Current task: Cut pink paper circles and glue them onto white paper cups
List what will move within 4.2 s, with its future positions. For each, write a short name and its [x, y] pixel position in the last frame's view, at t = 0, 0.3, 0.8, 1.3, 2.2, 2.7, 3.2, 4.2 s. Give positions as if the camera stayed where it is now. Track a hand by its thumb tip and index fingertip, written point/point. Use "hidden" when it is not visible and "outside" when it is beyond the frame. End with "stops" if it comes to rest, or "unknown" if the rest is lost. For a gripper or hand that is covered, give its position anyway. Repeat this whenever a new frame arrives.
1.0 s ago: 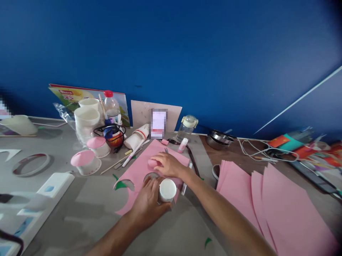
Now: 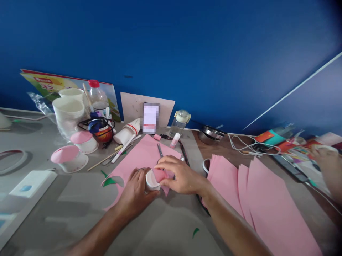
white paper cup: [152, 181] [151, 182] [149, 187] stops
pink paper cone: [160, 174] [157, 175] [153, 179] stops
left hand: [155, 188]/[153, 173] [155, 187]/[153, 171] [153, 188]/[153, 170] [148, 188]/[152, 171] [146, 188]/[151, 171] [149, 187]/[152, 171] stops
right hand: [160, 182]/[152, 169] [160, 183]/[151, 173] [155, 188]/[148, 170] [148, 190]/[145, 166] [146, 194]/[143, 170] [148, 187]/[148, 167] [146, 186]/[144, 170] [148, 193]/[156, 156]

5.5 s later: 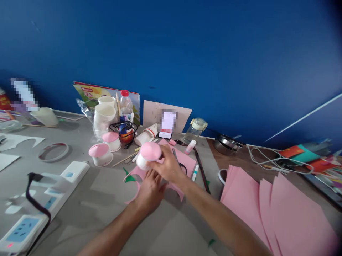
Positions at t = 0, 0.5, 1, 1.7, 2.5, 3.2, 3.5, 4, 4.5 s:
white paper cup: [143, 162] [98, 182] [98, 177] stops
pink paper cone: [151, 151] [90, 174] [91, 169] stops
white paper cup: [105, 113] [105, 113] [105, 113] [105, 113] [105, 113] [100, 113] [100, 112] [145, 100] [159, 174]
pink paper sheet with cutouts: [163, 169] [163, 169] [163, 169] [167, 161] [163, 167] [175, 160] stops
left hand: [164, 181]/[168, 174] [166, 186]/[169, 182] unknown
right hand: [145, 163]/[151, 150] [91, 188]/[98, 167] [151, 164]/[152, 150] [178, 169]/[176, 166] [162, 149]/[158, 149] [100, 116]/[102, 114] [103, 115]/[101, 115] [154, 97]/[148, 108] [178, 169]/[176, 170]

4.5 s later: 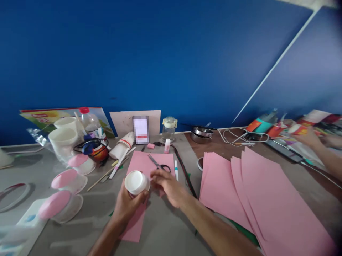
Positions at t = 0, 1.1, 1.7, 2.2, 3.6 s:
white paper cup: [137, 183] [140, 181] [144, 193] [144, 201] [151, 187]
white marker with teal band: [176, 171] [178, 174] [163, 169] [153, 179] [167, 175]
white marker cap: [176, 164] [178, 161] [167, 145] [153, 176] [165, 167]
left hand: [146, 187]/[139, 174] [145, 185]/[142, 179] [138, 193]/[153, 186] [136, 198]/[156, 194] [157, 195]/[149, 176]
right hand: [152, 174]/[151, 175] [178, 167]/[179, 161] [162, 173]/[161, 171] [152, 179]/[151, 187] [158, 176]/[156, 170]

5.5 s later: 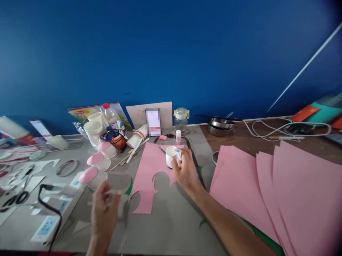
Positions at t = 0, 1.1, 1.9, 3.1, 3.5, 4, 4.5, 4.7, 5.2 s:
white paper cup: [172, 156] [161, 162] [158, 175] [160, 169] stops
white marker with teal band: [178, 155] [176, 166] [165, 169] [164, 184] [162, 186] [166, 183] [167, 178] [168, 175] [173, 185]
white marker cap: hidden [175, 149] [172, 160] [171, 164] [170, 166] [173, 162] [173, 161] [172, 163] [193, 145]
left hand: [125, 186]/[117, 177] [160, 161]/[153, 150] [162, 170]/[165, 171] [168, 171]/[170, 182] [165, 175]/[167, 185] [169, 169]/[172, 180] [169, 169]/[173, 180] [172, 171]/[173, 185] [175, 176]/[181, 187]
right hand: [174, 158]/[174, 151] [173, 153]/[170, 153] [168, 165]/[166, 164] [169, 163]/[165, 175] [170, 165]/[162, 177] [171, 161]/[167, 171] [170, 162]/[167, 170] [167, 165]/[166, 174] [195, 140]/[189, 145]

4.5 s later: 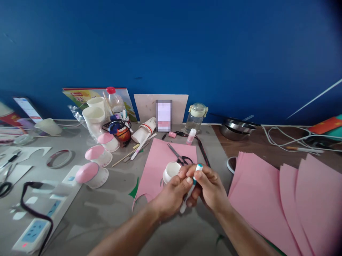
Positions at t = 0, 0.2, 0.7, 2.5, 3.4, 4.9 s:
white marker with teal band: [191, 190] [191, 186] [196, 199] [199, 166] [204, 172] [204, 181]
white marker cap: [199, 169] [198, 172] [216, 150] hidden hidden hidden
left hand: [194, 179]/[196, 192] [198, 183]/[194, 197] [202, 189]/[204, 202] [159, 156]/[160, 153] [170, 167]/[176, 162] [173, 172]/[178, 160]
right hand: [196, 171]/[189, 179] [194, 175]/[188, 184] [220, 144]/[210, 149] [194, 166]/[190, 160] [211, 180]/[198, 159] [193, 172]/[186, 162]

